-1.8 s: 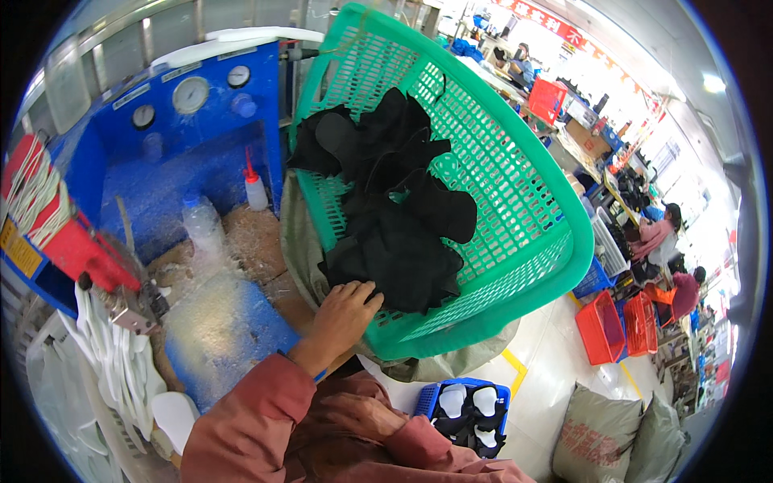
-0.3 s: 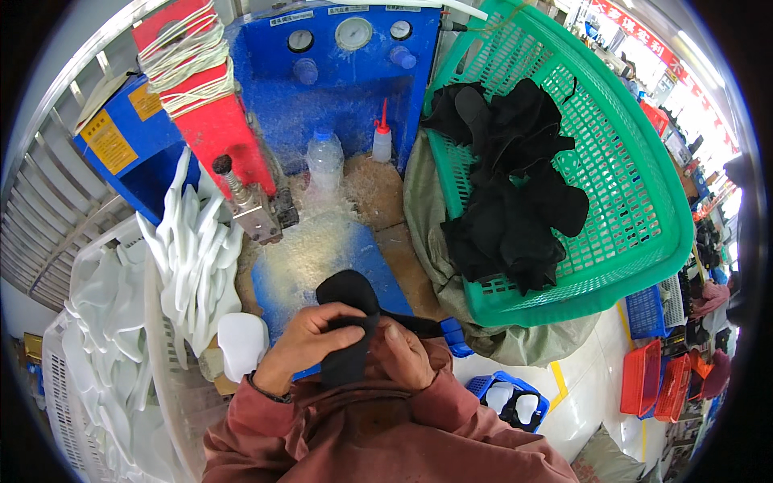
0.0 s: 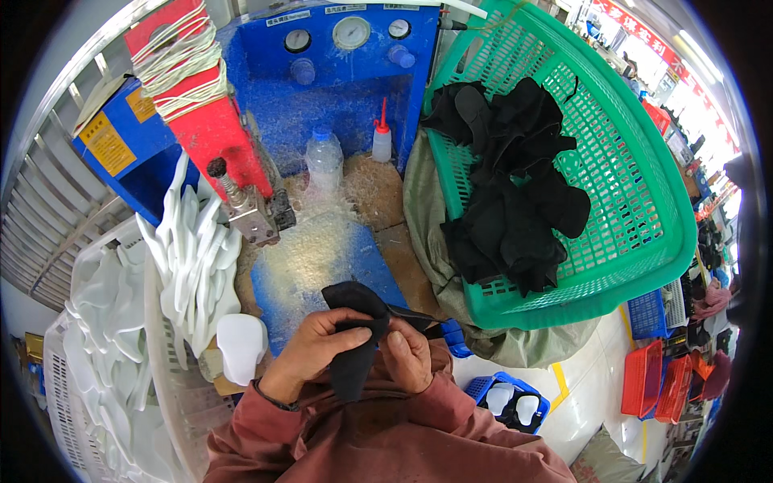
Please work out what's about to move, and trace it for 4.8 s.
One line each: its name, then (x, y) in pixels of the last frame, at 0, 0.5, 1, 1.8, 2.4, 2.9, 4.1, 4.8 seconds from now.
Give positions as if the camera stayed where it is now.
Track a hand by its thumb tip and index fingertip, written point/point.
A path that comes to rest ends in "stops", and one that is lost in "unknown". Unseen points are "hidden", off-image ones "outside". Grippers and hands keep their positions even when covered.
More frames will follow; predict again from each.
black fabric shoe piece: (360, 328) (369, 330) (362, 344) (332, 286) (322, 264) (288, 273) (320, 275) (313, 288)
left hand: (363, 333)/(373, 325) (375, 351)/(381, 338) (372, 351)/(379, 346) (369, 351)/(369, 330) (343, 322)/(345, 298) (314, 329)/(318, 314) (331, 337)/(336, 325) (316, 363)/(319, 346)
right hand: (392, 333)/(372, 319) (396, 328)/(357, 318) (385, 329)/(346, 326) (380, 256)/(323, 257) (347, 238)/(295, 239) (327, 233)/(276, 236) (350, 231)/(299, 229) (338, 246)/(288, 247)

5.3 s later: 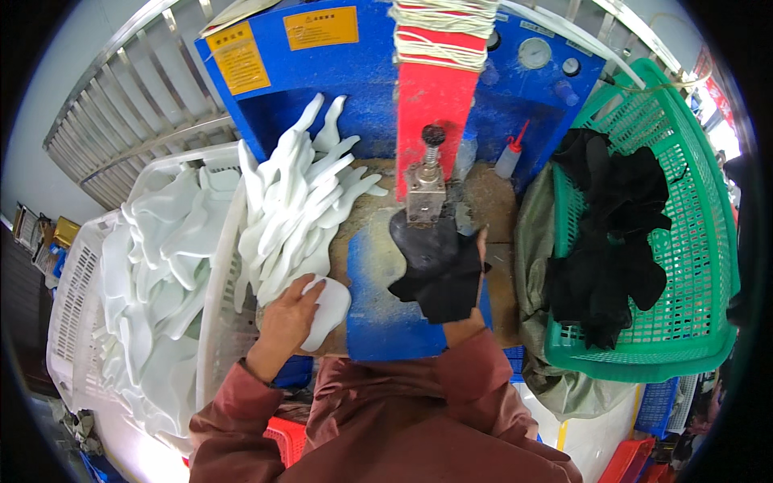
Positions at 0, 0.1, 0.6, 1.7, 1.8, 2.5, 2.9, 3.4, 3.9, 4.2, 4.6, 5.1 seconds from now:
black fabric shoe piece: (437, 268) (445, 275) (443, 314) (442, 331) (442, 331) (437, 326) (436, 325) (436, 318) (440, 324) (441, 331) (452, 325) (471, 346)
white foam pad: (324, 309) (324, 309) (327, 310) (443, 325) (443, 325) (437, 320) (435, 319) (436, 307) (439, 316) (439, 316) (437, 307) (445, 324)
left hand: (315, 307)/(322, 285) (316, 307)/(323, 284) (319, 295)/(324, 284) (409, 293)/(408, 284) (409, 293)/(408, 284) (408, 289)/(407, 281) (407, 289)/(406, 282) (416, 321)/(431, 309) (421, 320)/(432, 297) (426, 320)/(436, 300) (433, 321)/(439, 300) (415, 317)/(412, 309)
right hand: (483, 229)/(434, 209) (490, 240)/(441, 219) (488, 291)/(438, 275) (462, 312)/(417, 307) (461, 312)/(416, 307) (455, 317)/(418, 305) (450, 320)/(418, 303) (452, 314)/(421, 298) (461, 313)/(424, 296) (452, 319)/(423, 296) (444, 328)/(422, 296) (503, 320)/(446, 297)

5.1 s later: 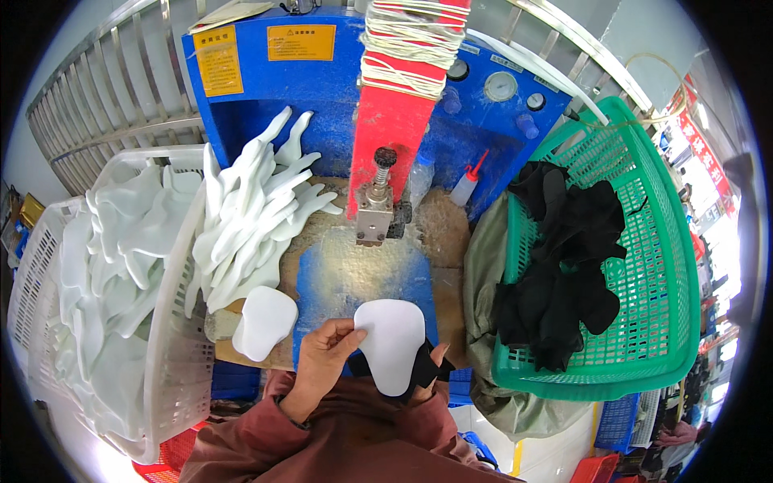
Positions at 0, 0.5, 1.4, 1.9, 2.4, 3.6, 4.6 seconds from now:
black fabric shoe piece: (417, 366) (416, 365) (398, 367) (409, 362) (447, 452) hidden hidden
white foam pad: (390, 342) (391, 340) (377, 335) (393, 323) (448, 422) hidden hidden
left hand: (361, 334)/(358, 326) (360, 321)/(357, 320) (342, 318)/(340, 296) (406, 398)/(400, 352) (454, 469)/(453, 447) (372, 369)/(380, 350) (534, 313)/(532, 306)
right hand: (449, 341)/(393, 317) (448, 345)/(395, 321) (425, 335)/(383, 318) (395, 361)/(408, 333) (471, 435)/(455, 426) (443, 415)/(440, 412) (410, 377)/(403, 369)

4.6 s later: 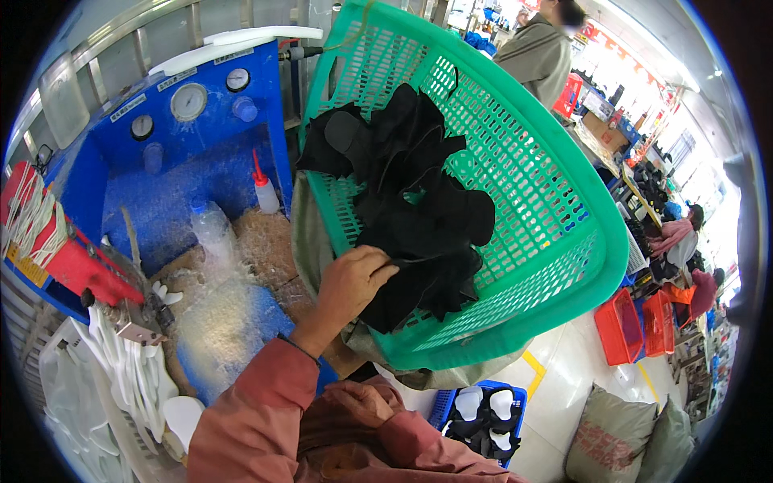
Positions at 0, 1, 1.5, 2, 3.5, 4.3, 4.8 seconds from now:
black fabric shoe piece: (405, 248) (409, 248) (368, 272) (247, 365) (295, 465) (238, 387) (216, 354)
left hand: (391, 272)/(387, 266) (391, 278)/(379, 273) (356, 273)/(318, 282) (255, 321)/(230, 344) (324, 478)/(311, 464) (283, 445)/(273, 436) (254, 408)/(244, 391)
right hand: (334, 395)/(326, 390) (352, 387)/(341, 382) (342, 381)/(332, 361) (297, 371)/(288, 351) (270, 385)/(257, 374) (282, 349)/(250, 352) (248, 308)/(198, 320)

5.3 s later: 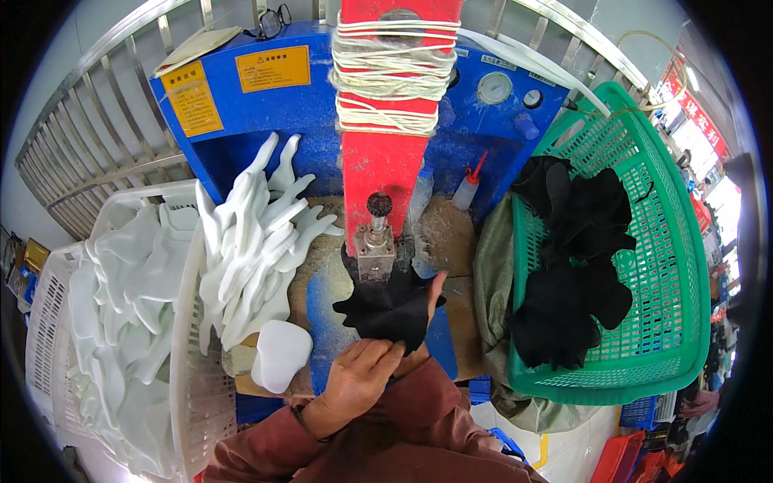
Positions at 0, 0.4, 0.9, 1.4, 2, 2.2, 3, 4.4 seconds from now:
black fabric shoe piece: (386, 302) (396, 295) (360, 313) (396, 329) (400, 300) (372, 310) (384, 297) (393, 351)
white foam pad: (281, 354) (281, 354) (281, 354) (281, 354) (281, 354) (281, 354) (281, 354) (313, 408)
left hand: (392, 363)/(402, 343) (398, 351)/(408, 331) (367, 376)/(377, 365) (391, 397)/(402, 386) (390, 365)/(402, 356) (377, 370)/(388, 359) (339, 356)/(344, 341) (268, 374)/(270, 366)
right hand: (441, 272)/(386, 252) (450, 260)/(399, 230) (402, 284)/(348, 278) (443, 304)/(384, 291) (445, 274)/(390, 257) (419, 275)/(365, 264) (426, 256)/(372, 241) (440, 326)/(378, 315)

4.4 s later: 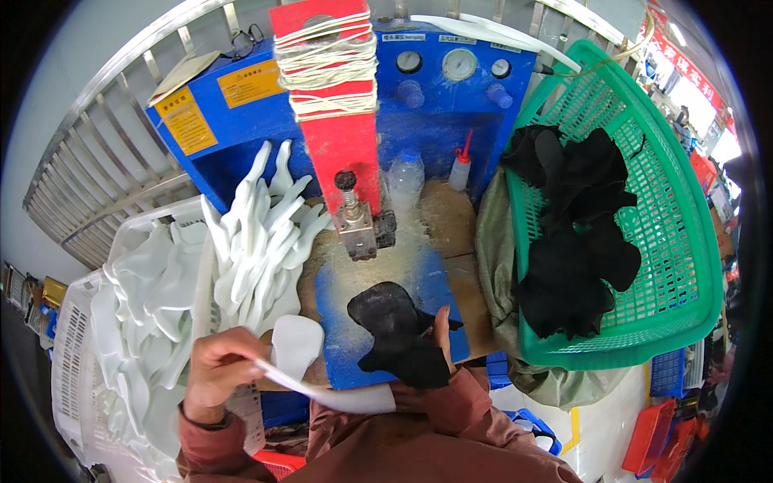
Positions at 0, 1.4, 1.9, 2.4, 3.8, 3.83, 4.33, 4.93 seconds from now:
black fabric shoe piece: (399, 332) (417, 332) (413, 344) (425, 344) (442, 362) (434, 367) (445, 357) (532, 458)
white foam pad: (324, 392) (382, 318) (382, 329) (397, 321) (413, 327) (406, 333) (415, 321) (545, 443)
left hand: (276, 360)/(277, 352) (411, 385)/(434, 376) (387, 343)/(395, 316) (395, 340)/(401, 310) (375, 324)/(356, 300) (381, 326)/(359, 298) (463, 422)/(447, 373) (519, 303)/(534, 291)
right hand: (442, 302)/(381, 298) (429, 317)/(389, 317) (422, 325)/(389, 316) (436, 325)/(400, 309) (462, 317)/(409, 308) (458, 319)/(405, 313) (429, 351)/(431, 323) (539, 451)/(527, 452)

